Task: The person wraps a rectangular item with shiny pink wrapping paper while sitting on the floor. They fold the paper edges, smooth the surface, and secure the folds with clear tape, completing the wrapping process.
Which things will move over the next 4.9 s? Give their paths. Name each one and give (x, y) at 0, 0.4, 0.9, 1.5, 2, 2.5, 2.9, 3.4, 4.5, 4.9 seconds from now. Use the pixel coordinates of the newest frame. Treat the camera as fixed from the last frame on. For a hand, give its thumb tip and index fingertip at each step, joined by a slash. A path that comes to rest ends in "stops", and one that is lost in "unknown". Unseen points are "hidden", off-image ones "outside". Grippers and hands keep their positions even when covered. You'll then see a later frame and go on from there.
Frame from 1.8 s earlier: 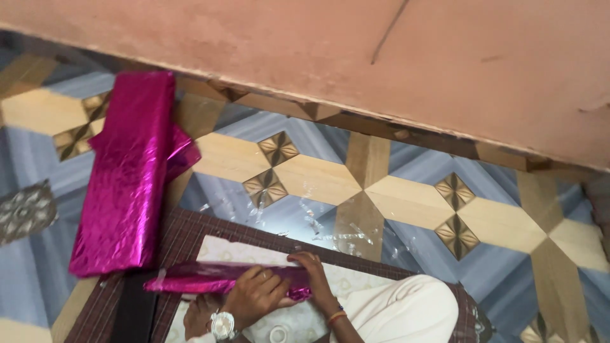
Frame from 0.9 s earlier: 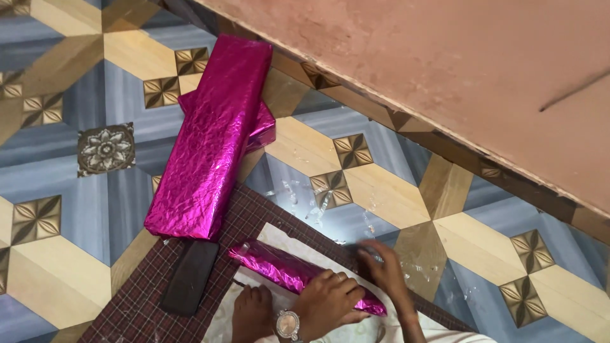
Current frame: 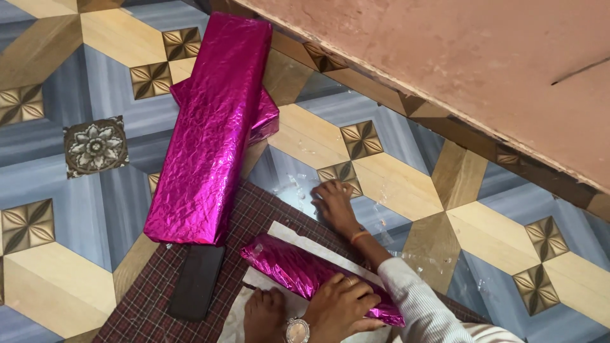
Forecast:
right hand: (314, 202)/(313, 194) (316, 167)/(313, 151) (326, 173)/(315, 153) (310, 180)/(296, 171) (310, 180)/(297, 173) (302, 175)/(296, 171) stops

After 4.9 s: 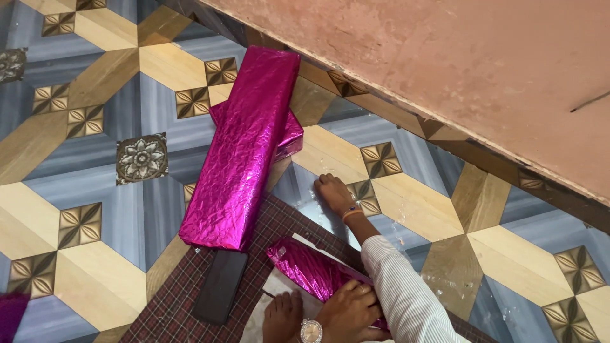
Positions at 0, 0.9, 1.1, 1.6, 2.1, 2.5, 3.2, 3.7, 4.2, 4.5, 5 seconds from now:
flat shiny pink wrapped package: (335, 281) (321, 271) (322, 264) (331, 266) (333, 268) (333, 267) (330, 262) (332, 259) (314, 270) (317, 272) (322, 266)
piece of clear tape: (317, 183) (418, 266) (437, 298) (398, 317) (401, 311) (399, 305) (396, 290) hidden hidden hidden hidden
left hand: (388, 338)/(380, 309) (374, 320)/(371, 294) (378, 306)/(376, 287) (384, 305)/(380, 289) (386, 303)/(381, 287) (386, 304)/(381, 288) (381, 297)/(379, 281) (379, 273)/(376, 260) (365, 263)/(363, 255) (339, 247)/(337, 227) (274, 231)/(266, 219)
right hand: (322, 192)/(318, 187) (425, 266)/(423, 266) (441, 302)/(447, 300) (396, 327)/(408, 320) (399, 322)/(409, 316) (401, 308)/(407, 306) (394, 288)/(412, 286) (393, 274)/(396, 267) (377, 269)/(374, 267) (374, 274)/(376, 271) (350, 300)/(375, 283)

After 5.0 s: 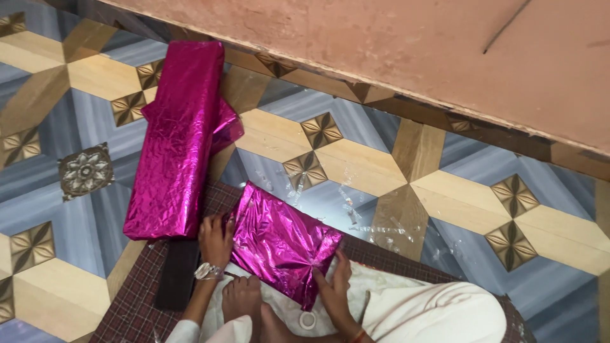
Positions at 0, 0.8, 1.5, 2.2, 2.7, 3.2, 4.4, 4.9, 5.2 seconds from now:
flat shiny pink wrapped package: (283, 245) (329, 219) (329, 221) (323, 224) (327, 217) (327, 212) (326, 216) (342, 233) (338, 233)
left hand: (231, 221)/(223, 212) (288, 232)/(281, 210) (281, 239)/(293, 217) (298, 254)/(298, 237) (268, 231)/(279, 226) (267, 221)/(278, 219) (280, 238)/(278, 214) (281, 224)/(281, 208) (284, 221)/(278, 202)
right hand: (314, 270)/(337, 250) (348, 247)/(369, 223) (342, 251)/(375, 222) (320, 267)/(320, 252) (370, 237)/(375, 226) (359, 253)/(364, 241) (365, 261)/(370, 240) (407, 246)/(418, 234) (396, 245)/(421, 229)

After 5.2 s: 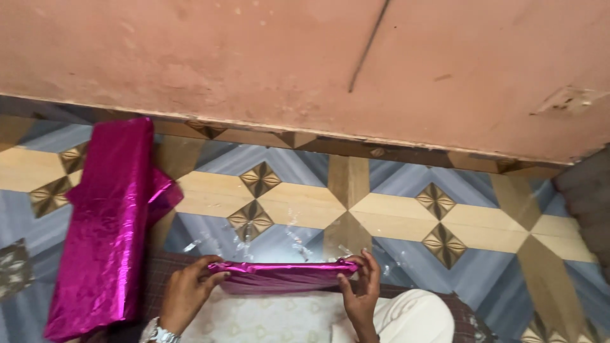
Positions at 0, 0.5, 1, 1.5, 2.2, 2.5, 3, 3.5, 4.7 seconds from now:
flat shiny pink wrapped package: (283, 274) (284, 275) (278, 285) (261, 281) (250, 275) (249, 275) (250, 278) (253, 282) (254, 285)
left hand: (227, 274)/(220, 256) (318, 292)/(314, 246) (335, 293)/(331, 271) (319, 288)/(318, 274) (302, 292)/(306, 269) (302, 290)/(307, 265) (308, 291)/(309, 276) (313, 300)/(308, 262) (315, 313)/(307, 259)
right hand: (340, 274)/(358, 253) (335, 287)/(340, 268) (334, 288)/(340, 259) (319, 287)/(316, 282) (306, 299)/(303, 291) (303, 299)/(300, 291) (321, 304)/(324, 283) (388, 243)/(387, 237) (382, 244)/(386, 241)

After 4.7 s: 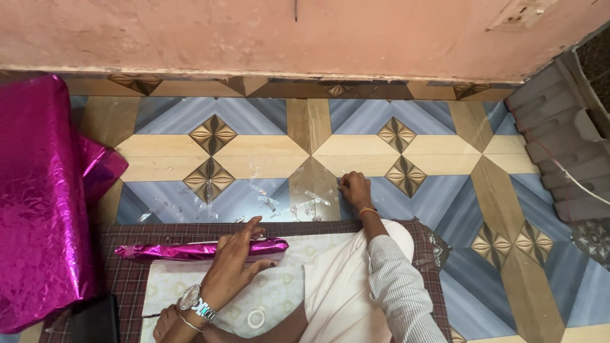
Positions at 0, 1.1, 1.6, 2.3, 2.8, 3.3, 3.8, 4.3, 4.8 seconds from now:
flat shiny pink wrapped package: (202, 252) (200, 252) (207, 253) (208, 257) (198, 263) (195, 269) (193, 265) (198, 268) (194, 258)
piece of clear tape: hidden hidden hidden hidden hidden hidden (334, 189) (327, 192) (293, 221)
left hand: (273, 266)/(257, 215) (272, 271)/(258, 226) (270, 274)/(256, 232) (264, 273)/(258, 231) (262, 262)/(262, 238) (177, 226)/(199, 219) (174, 226)/(196, 218) (175, 228)/(195, 218) (254, 250)/(235, 215)
right hand: (338, 188)/(342, 185) (346, 181)/(344, 184) (339, 188)/(345, 194) (338, 191)/(345, 195) (339, 194)/(345, 201) (335, 192)/(339, 196) (335, 183)/(339, 188) (329, 197)/(332, 197) (297, 223)/(299, 211)

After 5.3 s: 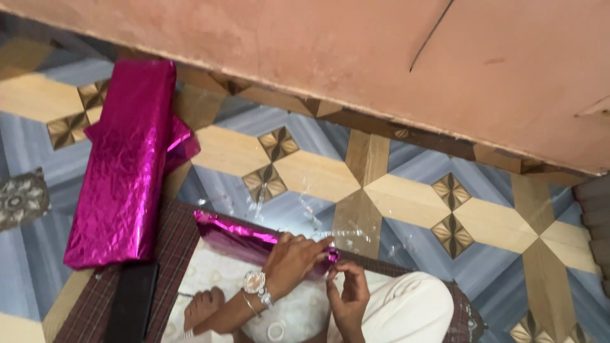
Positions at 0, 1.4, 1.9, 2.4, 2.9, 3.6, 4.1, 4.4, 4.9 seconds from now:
flat shiny pink wrapped package: (265, 244) (257, 256) (254, 255) (253, 254) (252, 254) (256, 257) (260, 256) (258, 256) (250, 262)
piece of clear tape: (332, 271) (326, 264) (321, 269) (319, 269) (318, 270) hidden hidden hidden hidden
left hand: (323, 257)/(329, 237) (308, 283)/(315, 271) (308, 280)/(314, 271) (314, 280)/(311, 273) (316, 283)/(307, 276) (302, 288)/(307, 277) (308, 290)/(313, 275) (311, 293)/(318, 274) (315, 295)/(310, 277)
right hand: (327, 282)/(339, 268) (328, 270)/(324, 247) (325, 280)/(315, 255) (321, 277)/(313, 255) (320, 276)/(312, 252) (314, 272)/(308, 257) (316, 273)/(307, 259) (311, 275)/(305, 260) (327, 264)/(319, 251)

